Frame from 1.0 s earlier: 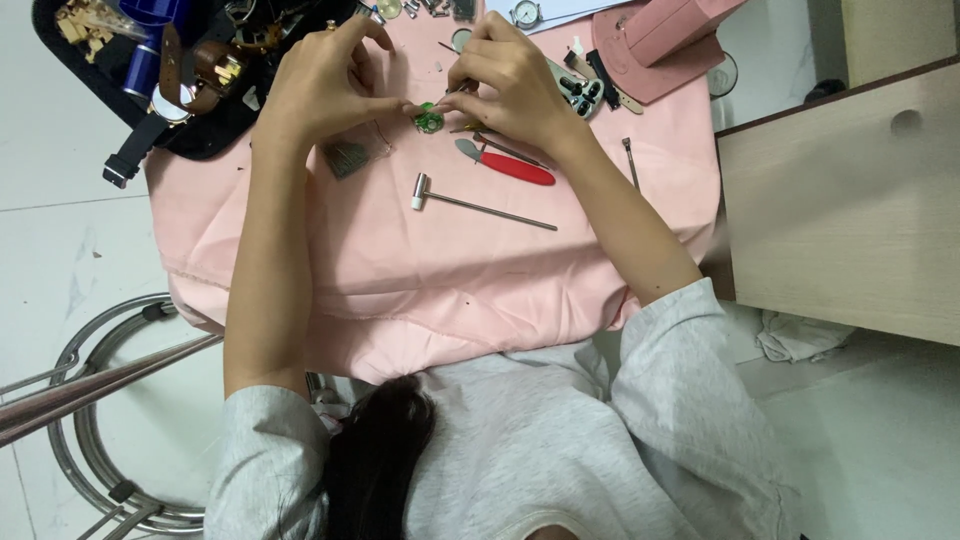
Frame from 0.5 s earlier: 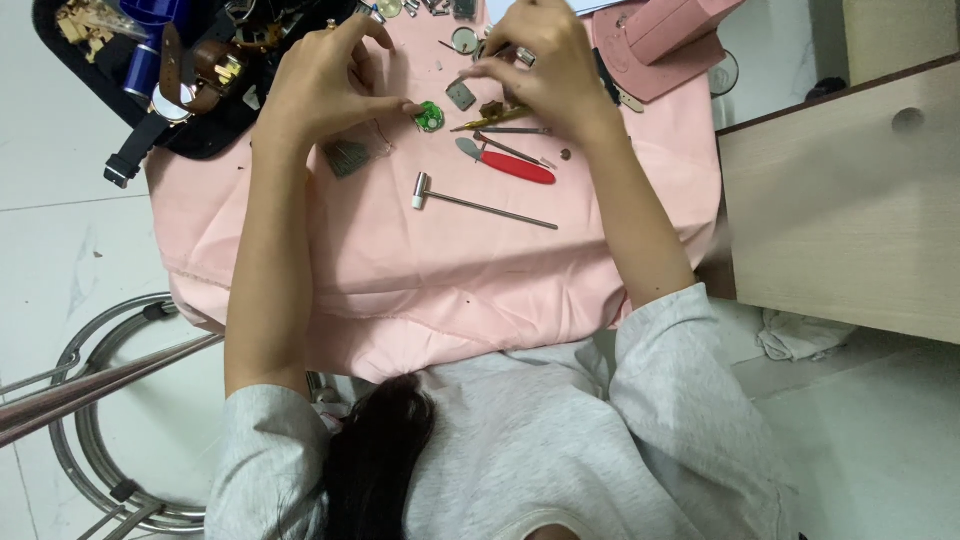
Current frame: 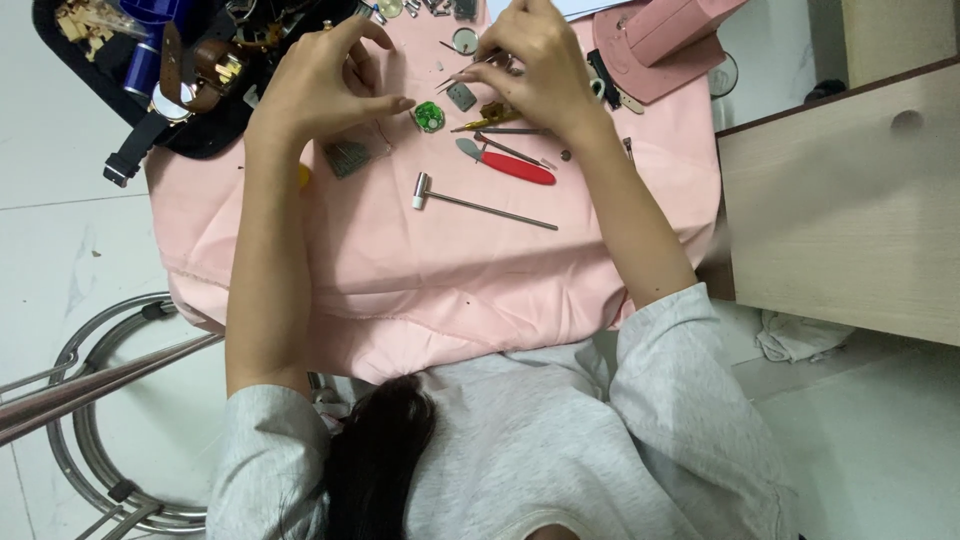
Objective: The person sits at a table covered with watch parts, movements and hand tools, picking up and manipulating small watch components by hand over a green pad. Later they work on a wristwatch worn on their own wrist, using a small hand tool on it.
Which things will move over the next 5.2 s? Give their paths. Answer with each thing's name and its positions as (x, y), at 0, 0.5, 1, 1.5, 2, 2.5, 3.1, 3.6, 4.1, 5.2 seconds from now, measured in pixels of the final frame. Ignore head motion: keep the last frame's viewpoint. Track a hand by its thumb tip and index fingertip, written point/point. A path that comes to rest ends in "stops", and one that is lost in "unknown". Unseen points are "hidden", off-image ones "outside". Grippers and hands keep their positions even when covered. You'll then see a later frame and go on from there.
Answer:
green round watch movement: (429, 116) (429, 116) (429, 116) (429, 116) (429, 116) (429, 119) (428, 113) (420, 91) stops
metal tweezers: (471, 67) (456, 81) (456, 81) (457, 81) (458, 81) (492, 63) (487, 64) (481, 63) (478, 60) (530, 11)
left hand: (404, 114)/(385, 50) (403, 123)/(386, 50) (403, 124)/(386, 50) (401, 124)/(386, 54) (401, 126)/(387, 54) (412, 127)/(393, 61) (431, 137)/(413, 72) (432, 110)/(408, 73) (429, 97)/(404, 67) (421, 52)/outside
right hand: (459, 73)/(483, 58) (444, 84)/(461, 76) (442, 83)/(460, 75) (447, 84)/(464, 74) (450, 79)/(465, 70) (474, 73)/(499, 56) (474, 73)/(493, 55) (471, 70)/(493, 54) (467, 68)/(489, 49) (501, 0)/outside

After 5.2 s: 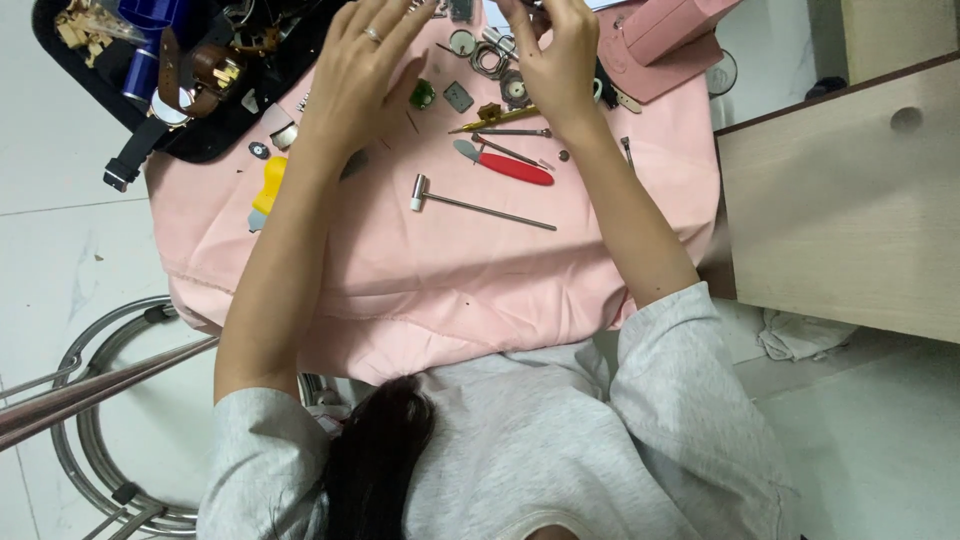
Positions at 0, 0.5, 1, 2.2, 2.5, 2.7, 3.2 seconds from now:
metal tweezers: (528, 12) (449, 33) (460, 21) (472, 55) (465, 31) (458, 41) (453, 46)
right hand: (499, 2)/outside (465, 32)/(467, 23) (463, 29)/(466, 20) (454, 46)/(454, 40) (464, 33)/(463, 29) (455, 47)/(458, 31) (452, 50)/(456, 35)

